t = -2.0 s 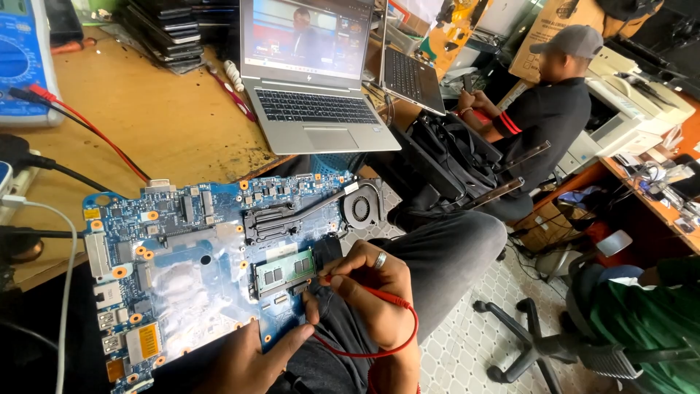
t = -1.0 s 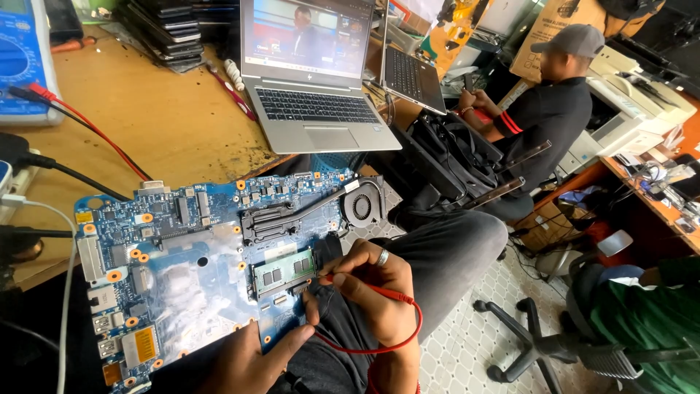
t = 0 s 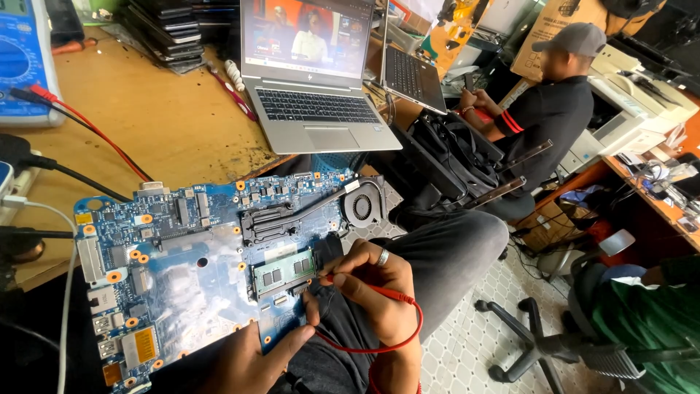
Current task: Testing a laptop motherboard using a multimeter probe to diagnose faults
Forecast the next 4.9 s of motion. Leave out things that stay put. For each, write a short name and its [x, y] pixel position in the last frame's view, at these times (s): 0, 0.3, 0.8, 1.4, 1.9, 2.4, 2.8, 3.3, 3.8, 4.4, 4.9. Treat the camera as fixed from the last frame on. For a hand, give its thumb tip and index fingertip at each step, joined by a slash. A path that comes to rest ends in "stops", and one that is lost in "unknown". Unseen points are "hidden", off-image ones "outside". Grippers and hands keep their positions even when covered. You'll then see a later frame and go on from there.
blue laptop motherboard: [222, 268] [221, 266] [221, 266] [221, 265] [215, 269] [216, 275] [214, 282] [216, 283] stops
left hand: [306, 328]/[270, 354] [306, 327]/[280, 355] [308, 322]/[315, 322] [306, 325]/[281, 353] [305, 327]/[284, 363] [305, 330]/[249, 365] [306, 330]/[279, 360] [303, 329]/[249, 369] [306, 330]/[316, 326] [305, 328]/[279, 354] [307, 328]/[316, 328]
right hand: [334, 278]/[340, 277] [335, 277]/[339, 278] [336, 277]/[341, 277] [338, 272]/[342, 272] [341, 267]/[345, 265] [345, 262]/[353, 258] [341, 265]/[349, 265] [339, 267]/[346, 266] [338, 267]/[345, 266] [339, 265]/[345, 265] [343, 264]/[347, 263]

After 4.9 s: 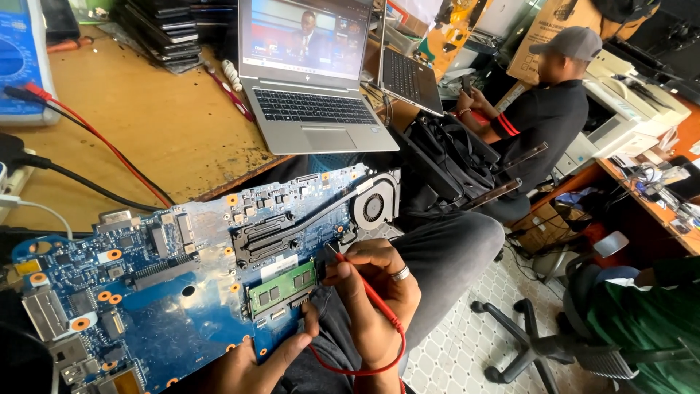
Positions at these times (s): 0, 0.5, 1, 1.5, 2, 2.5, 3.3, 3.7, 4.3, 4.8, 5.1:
left hand: [304, 329]/[313, 329] [299, 330]/[276, 359] [302, 329]/[313, 330] [298, 330]/[276, 356] [303, 328]/[312, 325] [301, 331]/[304, 324] [301, 331]/[309, 325] [303, 325]/[312, 333] [301, 328]/[301, 339] [301, 330]/[314, 321] [300, 331]/[313, 317]

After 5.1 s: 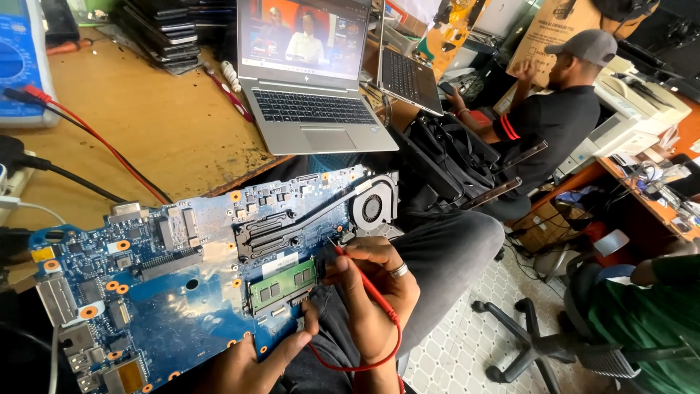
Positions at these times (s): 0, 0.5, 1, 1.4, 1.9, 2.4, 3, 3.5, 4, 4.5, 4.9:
left hand: [300, 330]/[313, 317] [300, 330]/[314, 320] [301, 331]/[315, 320] [302, 330]/[313, 321] [303, 330]/[313, 318] [302, 328]/[318, 326] [301, 334]/[309, 327] [303, 331]/[314, 330] [303, 335]/[293, 331] [304, 331]/[281, 353] [305, 334]/[313, 326]

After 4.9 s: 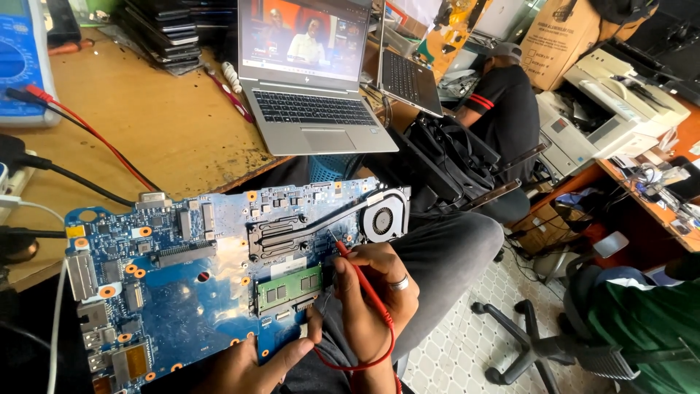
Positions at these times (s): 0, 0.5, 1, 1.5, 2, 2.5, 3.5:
red multimeter probe: [365, 282] [378, 274] [376, 275] [369, 291] stops
left hand: [305, 338]/[312, 330] [304, 334]/[317, 338] [303, 335]/[295, 352] [304, 335]/[255, 371] [304, 338]/[252, 366] [304, 338]/[275, 355] [303, 333]/[261, 369]
right hand: [340, 259]/[350, 267] [356, 249]/[365, 262] [354, 250]/[363, 263] [349, 260]/[357, 277] [347, 261]/[356, 276] [344, 265]/[354, 280] [343, 269]/[353, 281]

